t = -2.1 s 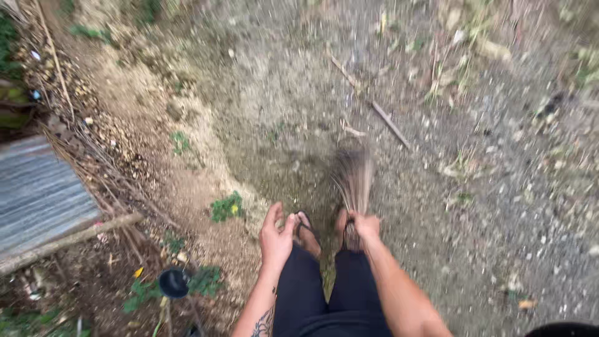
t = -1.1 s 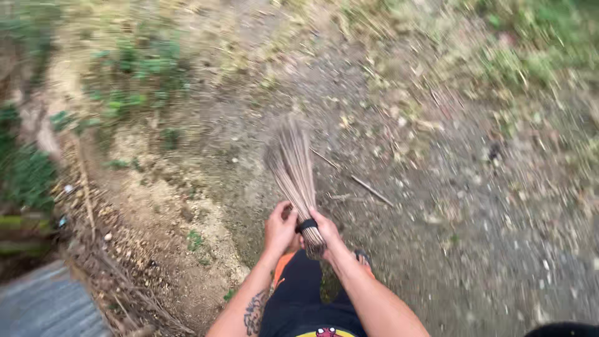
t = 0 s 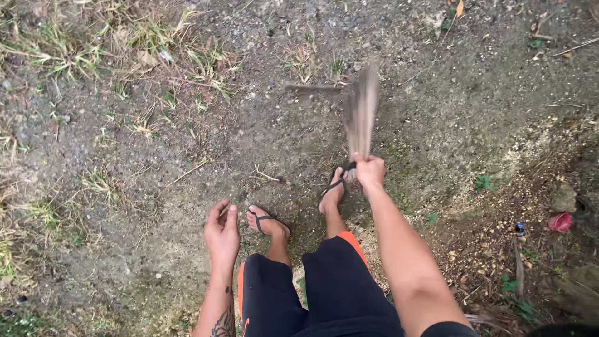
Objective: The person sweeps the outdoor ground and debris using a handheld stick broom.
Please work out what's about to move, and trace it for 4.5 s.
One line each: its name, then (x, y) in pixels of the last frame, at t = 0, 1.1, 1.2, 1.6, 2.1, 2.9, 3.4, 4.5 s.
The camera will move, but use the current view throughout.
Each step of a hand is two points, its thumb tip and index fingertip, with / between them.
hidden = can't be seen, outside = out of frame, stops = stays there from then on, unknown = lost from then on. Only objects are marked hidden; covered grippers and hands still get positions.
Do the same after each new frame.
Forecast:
stick broom: (361, 120) (380, 48) (363, 47) outside outside outside outside outside
straight gray-brown stick: (314, 88) (375, 21) (375, 21) (375, 21) outside outside stops
left hand: (235, 208)/(229, 202) (379, 84)/(368, 81) (387, 62)/(374, 59) outside outside outside outside outside
right hand: (355, 157)/(356, 163) (393, 81)/(386, 88) (377, 75)/(372, 82) (456, 35)/(450, 46) (487, 18)/(486, 27) outside outside outside

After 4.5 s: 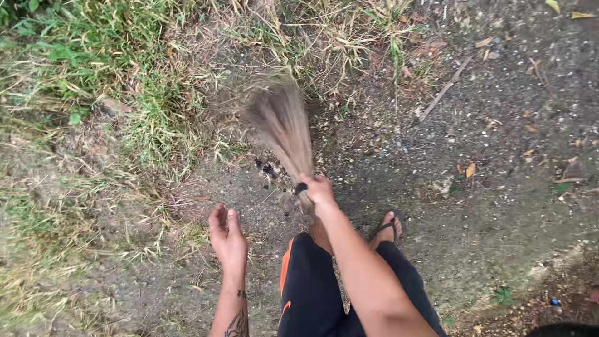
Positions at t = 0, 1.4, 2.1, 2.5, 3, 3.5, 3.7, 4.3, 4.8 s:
stick broom: (286, 142) (507, 163) (577, 152) (374, 125) (530, 115) (535, 93) (469, 82) (469, 115) outside
straight gray-brown stick: (446, 88) (467, 84) (558, 67) (558, 63) (557, 59) (557, 59) (557, 59) (557, 59) (595, 47)
left hand: (235, 211)/(225, 204) (373, 177)/(358, 164) (444, 166)/(431, 154) (423, 160)/(412, 147) (423, 130)/(412, 118) (453, 56)/(437, 42) (448, 54)/(434, 41) (486, 50)/(470, 37) (549, 66)/(532, 54)
right hand: (302, 175)/(300, 181) (477, 210)/(473, 215) (528, 196)/(522, 199) (382, 154)/(389, 150) (488, 162)/(482, 165) (480, 125)/(471, 133) (455, 129)/(449, 131) (480, 157)/(474, 163) (572, 160)/(561, 163)

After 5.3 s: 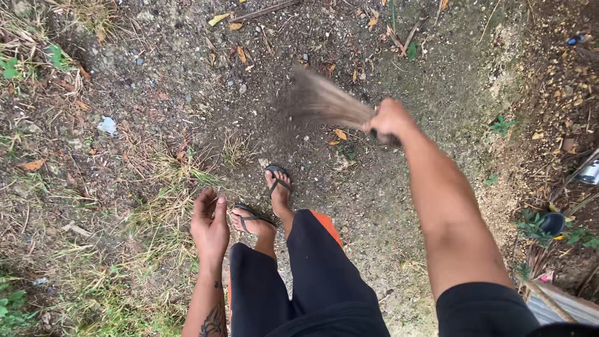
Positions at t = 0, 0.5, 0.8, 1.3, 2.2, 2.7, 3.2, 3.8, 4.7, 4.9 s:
stick broom: (342, 108) (343, 156) (374, 127) (319, 49) (203, 153) (171, 184) (194, 186) (97, 236) (66, 203) (138, 124)
left hand: (224, 200)/(214, 191) (231, 192)/(222, 183) (227, 198)/(216, 189) (213, 203)/(203, 195) (98, 291)/(90, 287) (73, 297)/(68, 291) (82, 266)/(77, 258) (90, 273)/(81, 266) (68, 288)/(55, 284) (58, 287)/(45, 285)
right hand: (365, 129)/(374, 129) (377, 183)/(381, 178) (402, 146)/(411, 140) (345, 112)/(354, 105) (230, 175)/(241, 168) (202, 204)/(217, 198) (224, 201)/(239, 192) (148, 258)/(154, 246) (118, 218)/(128, 214) (173, 151)/(182, 152)

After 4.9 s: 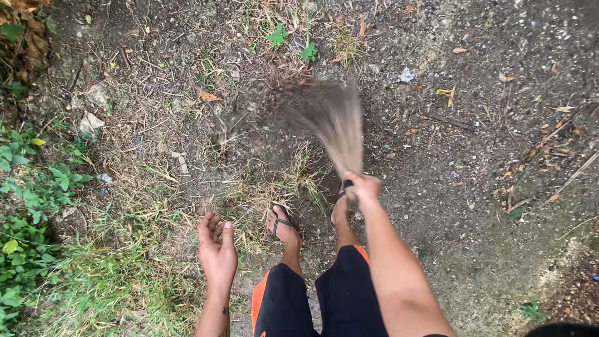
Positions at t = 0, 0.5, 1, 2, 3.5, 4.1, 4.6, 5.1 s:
stick broom: (339, 139) (342, 178) (552, 129) (359, 109) (462, 81) (456, 48) (420, 104) (590, 86)
straight gray-brown stick: (449, 122) (449, 122) (537, 78) (564, 134) stops
narrow yellow leaf: (451, 96) (451, 96) (506, 93) (516, 90) (516, 90) (516, 90) (516, 90) outside
left hand: (231, 224)/(215, 213) (317, 188)/(299, 174) (361, 165)/(346, 151) (278, 113)/(263, 103) (300, 75)/(283, 58) (374, 81)/(356, 62) (454, 72)/(435, 53) (469, 73)/(452, 53)
right hand: (349, 174)/(351, 179) (364, 215)/(363, 212) (503, 171)/(509, 179) (350, 146)/(350, 149) (430, 120)/(429, 125) (449, 86)/(446, 94) (435, 135)/(431, 141) (555, 127)/(549, 132)

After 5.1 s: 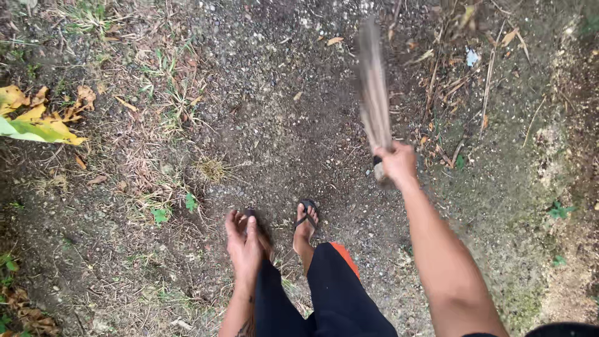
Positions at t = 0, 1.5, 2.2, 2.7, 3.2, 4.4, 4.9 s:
stick broom: (376, 103) (149, 128) (142, 197) (143, 185) (242, 116) (186, 99) (215, 84)
left hand: (252, 219)/(235, 208) (123, 180)/(120, 181) (123, 215)/(119, 219) (133, 222)/(129, 225) (131, 210)/(126, 212) (137, 164)/(130, 164) (116, 157)/(108, 156)
right hand: (375, 154)/(378, 154) (178, 162)/(185, 158) (174, 200)/(180, 188) (178, 209)/(184, 203) (262, 138)/(270, 142) (210, 139)/(216, 138) (220, 134)/(228, 135)

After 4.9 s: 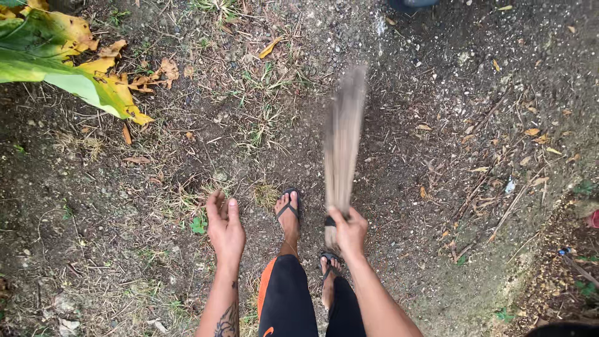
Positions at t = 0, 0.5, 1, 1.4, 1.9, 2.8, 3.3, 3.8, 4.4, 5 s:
stick broom: (342, 154) (335, 111) (283, 121) (395, 154) (439, 124) (502, 154) (456, 187) (526, 185) outside outside
left hand: (233, 201)/(217, 190) (238, 197)/(223, 185) (257, 189)/(241, 175) (290, 189)/(274, 174) (367, 185)/(352, 167) (438, 190)/(423, 171) (452, 187)/(436, 168) (482, 195)/(466, 174) (577, 202)/(552, 190) outside
right hand: (331, 206)/(332, 206) (333, 152)/(337, 154) (299, 170)/(299, 174) (380, 200)/(380, 198) (448, 162)/(445, 165) (506, 191)/(507, 194) (461, 234)/(455, 228) (518, 215)/(516, 221) (573, 274)/(549, 265) outside/(560, 218)

